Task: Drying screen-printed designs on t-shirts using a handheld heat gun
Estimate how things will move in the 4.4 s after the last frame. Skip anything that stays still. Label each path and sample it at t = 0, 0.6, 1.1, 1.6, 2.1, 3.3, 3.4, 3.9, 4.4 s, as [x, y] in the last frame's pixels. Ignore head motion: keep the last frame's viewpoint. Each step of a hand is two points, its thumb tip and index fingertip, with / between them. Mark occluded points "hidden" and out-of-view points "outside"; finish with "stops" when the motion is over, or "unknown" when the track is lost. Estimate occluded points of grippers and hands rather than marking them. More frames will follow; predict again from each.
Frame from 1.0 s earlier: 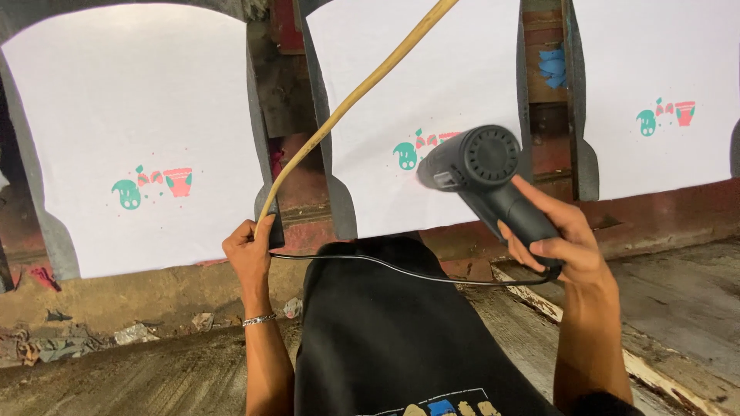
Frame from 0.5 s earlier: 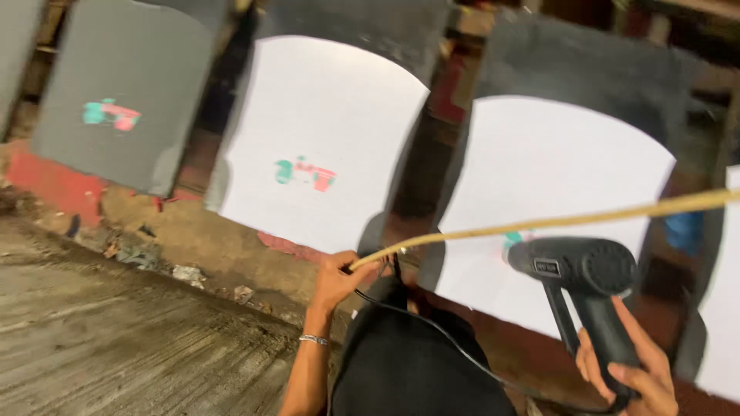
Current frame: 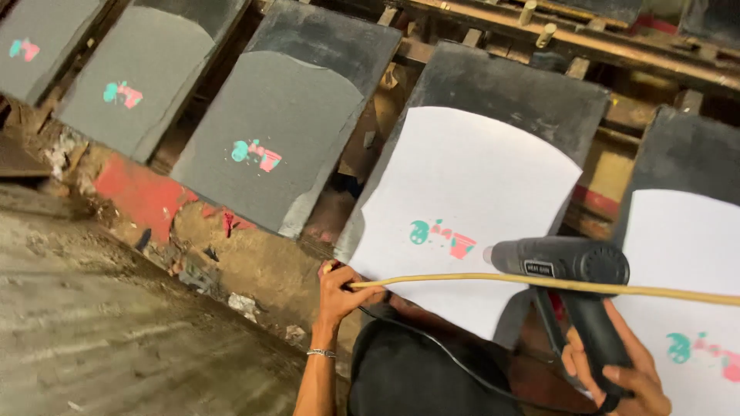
black heat gun: [572, 281] [445, 229] [429, 221] [451, 235] [402, 228] [460, 257] [458, 247] [485, 259] [463, 235]
yellow extension cord: [532, 281] [455, 201] [454, 206] [455, 208] [436, 202] [463, 202] [459, 205] [453, 198] [445, 203]
left hand: [381, 292]/[354, 296] [287, 226]/[269, 229] [294, 222]/[277, 223] [294, 219]/[275, 223] [294, 220]/[275, 222] [294, 220]/[270, 227] [295, 220]/[269, 226] [297, 220]/[269, 226] [303, 231]/[279, 235]
right hand: [609, 367]/[601, 292] [431, 300]/[460, 242] [418, 285]/[446, 229] [434, 298]/[465, 242] [395, 297]/[419, 239] [442, 321]/[479, 267] [443, 312]/[481, 259] [459, 325]/[502, 273] [446, 301]/[482, 251]

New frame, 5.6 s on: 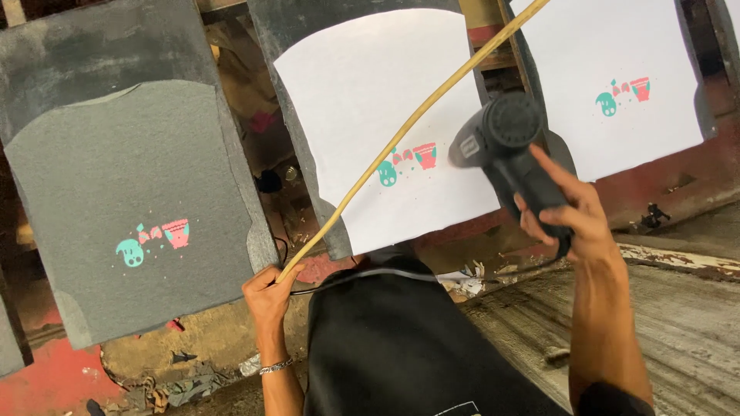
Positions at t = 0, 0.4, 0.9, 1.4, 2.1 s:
black heat gun: [506, 146] [464, 169] [367, 207] [124, 261] [64, 250]
yellow extension cord: [399, 135] [413, 126] [390, 226] [238, 344] [133, 387]
left hand: [304, 266]/[279, 292] [295, 286]/[268, 316] [277, 332]/[253, 375] outside outside
right hand: [540, 217]/[528, 146] [509, 235]/[491, 168] [430, 262]/[386, 201] [192, 314]/[149, 248] [111, 316]/[86, 239]

